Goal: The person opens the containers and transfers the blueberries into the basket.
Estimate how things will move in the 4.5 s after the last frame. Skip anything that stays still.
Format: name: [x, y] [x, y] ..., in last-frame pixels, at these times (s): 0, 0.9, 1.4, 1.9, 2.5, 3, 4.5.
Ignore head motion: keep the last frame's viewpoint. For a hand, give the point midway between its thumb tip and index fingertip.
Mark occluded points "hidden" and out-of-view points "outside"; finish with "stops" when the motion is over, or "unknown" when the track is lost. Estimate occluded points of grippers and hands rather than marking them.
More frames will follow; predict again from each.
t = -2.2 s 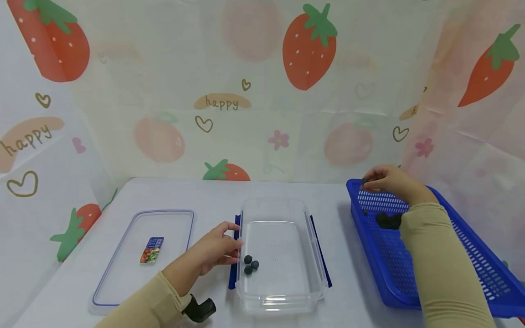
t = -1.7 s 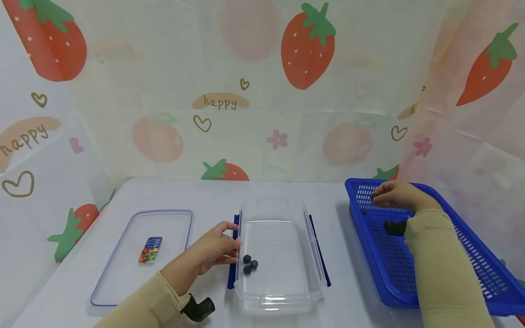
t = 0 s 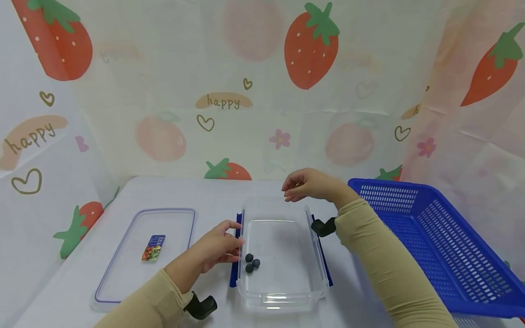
blueberry: [249, 257] [249, 257] [249, 257] [248, 252] [248, 260] [248, 259] [254, 225]
right hand: [280, 192] [249, 233] [250, 245] [249, 245] [250, 245] [249, 249] [253, 223]

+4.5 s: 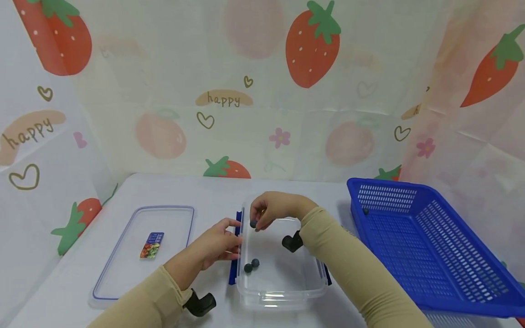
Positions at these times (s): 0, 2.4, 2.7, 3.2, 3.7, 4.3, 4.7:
blueberry: [253, 223] [368, 216] stops
right hand: [253, 221] [365, 192] [344, 178] [289, 192] [260, 223] [255, 241] [256, 248]

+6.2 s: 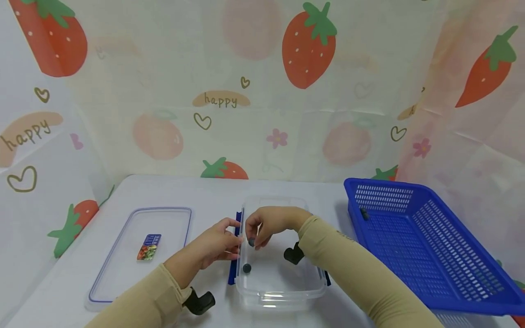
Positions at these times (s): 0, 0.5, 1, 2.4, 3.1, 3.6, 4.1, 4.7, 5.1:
blueberry: [252, 241] [274, 207] [314, 187] [377, 216] stops
right hand: [251, 237] [272, 207] [309, 187] [361, 201] [328, 177] [276, 199] [249, 225] [248, 251] [248, 257]

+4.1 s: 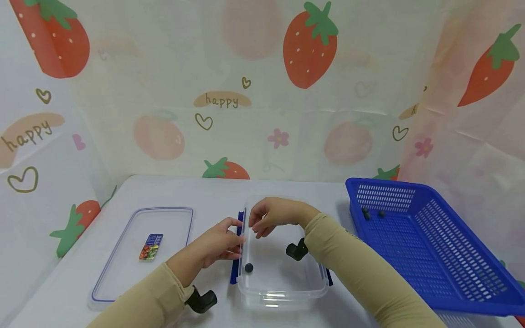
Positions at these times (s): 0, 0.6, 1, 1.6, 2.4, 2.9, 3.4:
blueberry: [249, 268] [249, 268] [249, 268] [248, 264] [249, 255] [261, 225] [306, 196]
right hand: [251, 225] [249, 252] [250, 258] [250, 257] [250, 249] [260, 224] [302, 197]

